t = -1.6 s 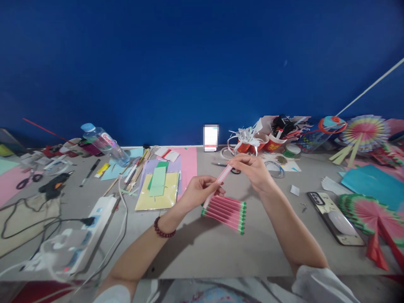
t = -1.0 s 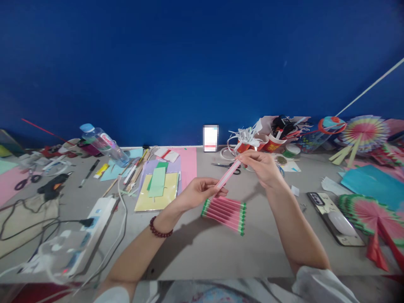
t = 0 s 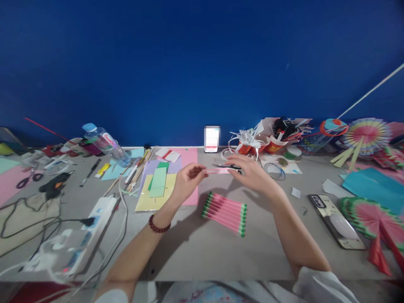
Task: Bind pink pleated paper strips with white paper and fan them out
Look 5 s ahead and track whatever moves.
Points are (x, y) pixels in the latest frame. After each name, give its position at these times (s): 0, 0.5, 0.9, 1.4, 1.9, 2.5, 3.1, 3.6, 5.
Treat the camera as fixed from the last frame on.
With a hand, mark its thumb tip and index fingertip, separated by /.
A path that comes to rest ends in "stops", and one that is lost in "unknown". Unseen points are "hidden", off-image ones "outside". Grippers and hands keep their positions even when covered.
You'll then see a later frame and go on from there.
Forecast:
folded pink paper strip: (215, 171) (212, 174) (212, 173) (210, 175) stops
left hand: (208, 171)/(205, 170) (213, 178)/(211, 171) (212, 175)/(209, 170) (210, 177)/(209, 169) (210, 179)/(210, 164) (210, 180)/(211, 165) (211, 179)/(209, 163) (212, 181)/(211, 167) (208, 177)/(206, 168)
right hand: (231, 170)/(224, 166) (217, 177)/(213, 174) (217, 176)/(212, 171) (216, 177)/(208, 177) (216, 176)/(209, 177) (216, 179)/(209, 181) (216, 177)/(210, 178) (216, 179)/(212, 181) (212, 178)/(211, 180)

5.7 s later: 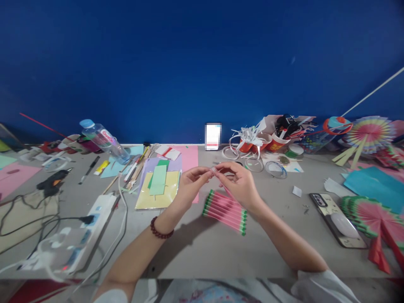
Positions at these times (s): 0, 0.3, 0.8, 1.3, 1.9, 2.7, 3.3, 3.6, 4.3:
left hand: (214, 173)/(212, 172) (213, 173)/(213, 173) (213, 176)/(215, 178) (213, 179)/(216, 179) (211, 176)/(215, 177) (211, 180)/(215, 179) (213, 182)/(217, 179) (213, 180)/(217, 179) (211, 180)/(215, 175)
right hand: (216, 173)/(214, 170) (215, 174)/(212, 172) (219, 174)/(214, 173) (219, 176)/(213, 175) (219, 174)/(218, 168) (220, 177)/(215, 177) (221, 178)/(217, 182) (222, 178)/(218, 181) (222, 176)/(214, 175)

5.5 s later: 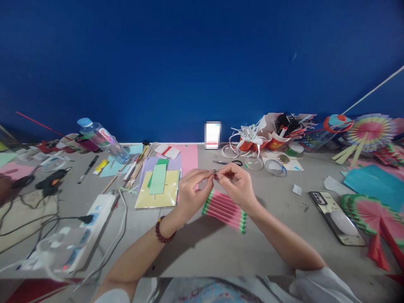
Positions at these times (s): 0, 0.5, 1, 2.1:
right hand: (219, 176)/(220, 179) (219, 173)/(212, 167) (218, 177)/(211, 169) (217, 174)/(214, 175)

